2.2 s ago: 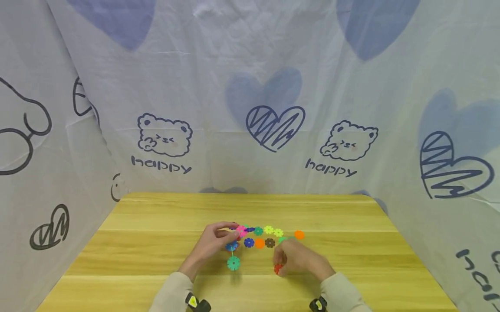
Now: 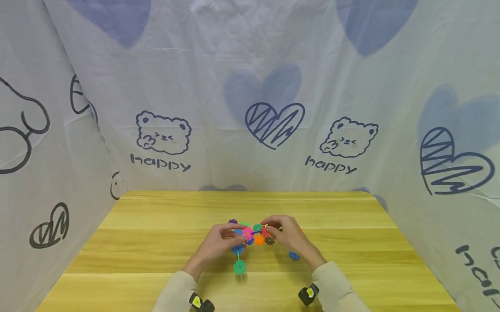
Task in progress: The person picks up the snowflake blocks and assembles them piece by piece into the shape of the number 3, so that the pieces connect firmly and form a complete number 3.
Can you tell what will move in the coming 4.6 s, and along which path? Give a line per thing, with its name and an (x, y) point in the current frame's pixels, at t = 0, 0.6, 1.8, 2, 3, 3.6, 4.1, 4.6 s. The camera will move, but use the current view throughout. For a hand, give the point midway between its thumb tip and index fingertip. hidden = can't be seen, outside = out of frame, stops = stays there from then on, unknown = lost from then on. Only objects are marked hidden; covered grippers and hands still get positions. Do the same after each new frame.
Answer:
red snowflake block: (266, 232) (266, 236) (263, 236) (262, 229) (255, 232) (246, 230) stops
light blue snowflake block: (294, 255) (294, 255) (294, 255) (294, 255) (294, 255) (294, 255) (294, 253) (287, 241)
right hand: (261, 222) (260, 226) (257, 225) (259, 222) (256, 223) (281, 239) (289, 251) (280, 239)

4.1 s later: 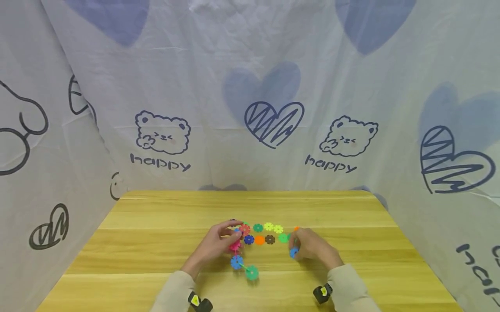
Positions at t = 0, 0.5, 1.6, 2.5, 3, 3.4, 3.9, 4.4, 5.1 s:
light blue snowflake block: (294, 252) (287, 240) (265, 233) (262, 231) (259, 232) (259, 235) (259, 236) (258, 235) (258, 230)
right hand: (289, 250) (280, 238) (261, 228) (258, 227) (258, 230) (257, 234) (258, 235) (257, 234) (256, 228)

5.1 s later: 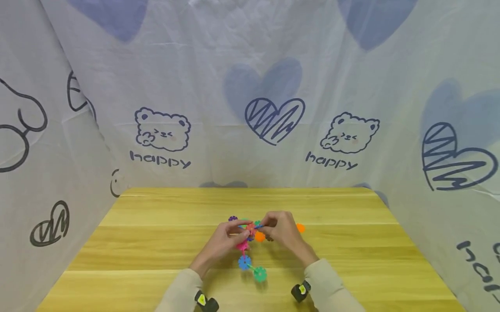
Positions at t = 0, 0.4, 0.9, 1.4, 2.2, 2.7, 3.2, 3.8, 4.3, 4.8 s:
red snowflake block: (250, 229) (250, 227) (247, 228) (242, 226) (240, 227) (239, 228) (237, 228) (238, 229) (241, 229) hidden
light blue snowflake block: (259, 227) (259, 225) (255, 227) (251, 223) (249, 223) (248, 224) (246, 224) (247, 226) (249, 227) (250, 229)
brown snowflake block: (270, 237) (270, 237) (270, 237) (270, 237) (269, 235) (269, 235) (269, 234) (262, 223) (258, 223) (257, 226)
right hand: (257, 225) (257, 223) (254, 223) (262, 221) (265, 233) (265, 233) (265, 231) (260, 216) (255, 216) (255, 218)

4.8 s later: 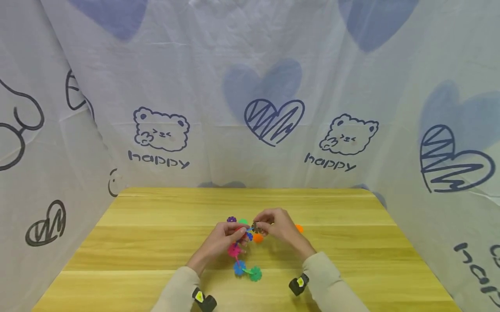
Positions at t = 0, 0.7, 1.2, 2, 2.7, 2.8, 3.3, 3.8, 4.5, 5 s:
multicolored snowflake block chain: (237, 255) (233, 257) (233, 257) (234, 261) (233, 263) stops
brown snowflake block: (256, 227) (252, 230) (251, 229) (245, 229) (246, 232) stops
right hand: (253, 219) (251, 224) (250, 223) (256, 227) (255, 234) (255, 234) (259, 226) (260, 224) (256, 230) (255, 231)

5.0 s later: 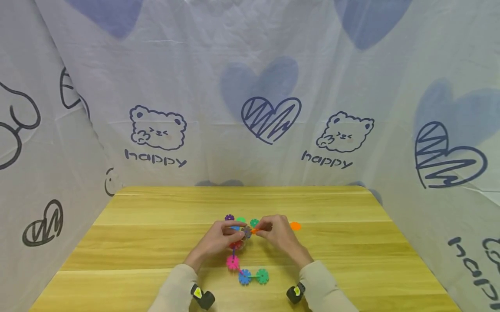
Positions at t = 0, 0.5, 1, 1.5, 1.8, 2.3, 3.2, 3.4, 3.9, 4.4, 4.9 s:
red snowflake block: (235, 246) (236, 248) (235, 247) (229, 253) (226, 254) (226, 256) (225, 254) (224, 254) (224, 255) stops
brown snowflake block: (246, 232) (246, 232) (245, 232) (239, 235) (236, 236) (231, 239) (233, 239) stops
orange snowflake block: (255, 231) (254, 232) (252, 230) (242, 231) (234, 230) (235, 232) (240, 231) stops
left hand: (245, 227) (244, 228) (244, 228) (238, 228) (234, 229) (235, 227) (237, 227) (237, 228) (237, 230) stops
right hand: (253, 228) (252, 230) (251, 228) (249, 226) (247, 228) (242, 232) (245, 221) stops

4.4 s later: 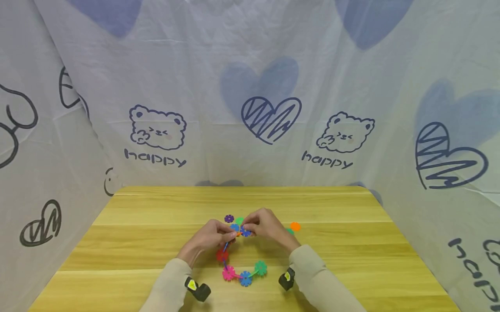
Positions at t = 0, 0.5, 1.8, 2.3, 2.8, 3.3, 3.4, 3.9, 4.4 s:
light green snowflake block: hidden hidden (279, 234) (279, 233) (274, 228) (268, 226) (267, 226) (264, 226) (263, 225)
right hand: (241, 223) (242, 223) (273, 231) (273, 231) (267, 222) (261, 220) stops

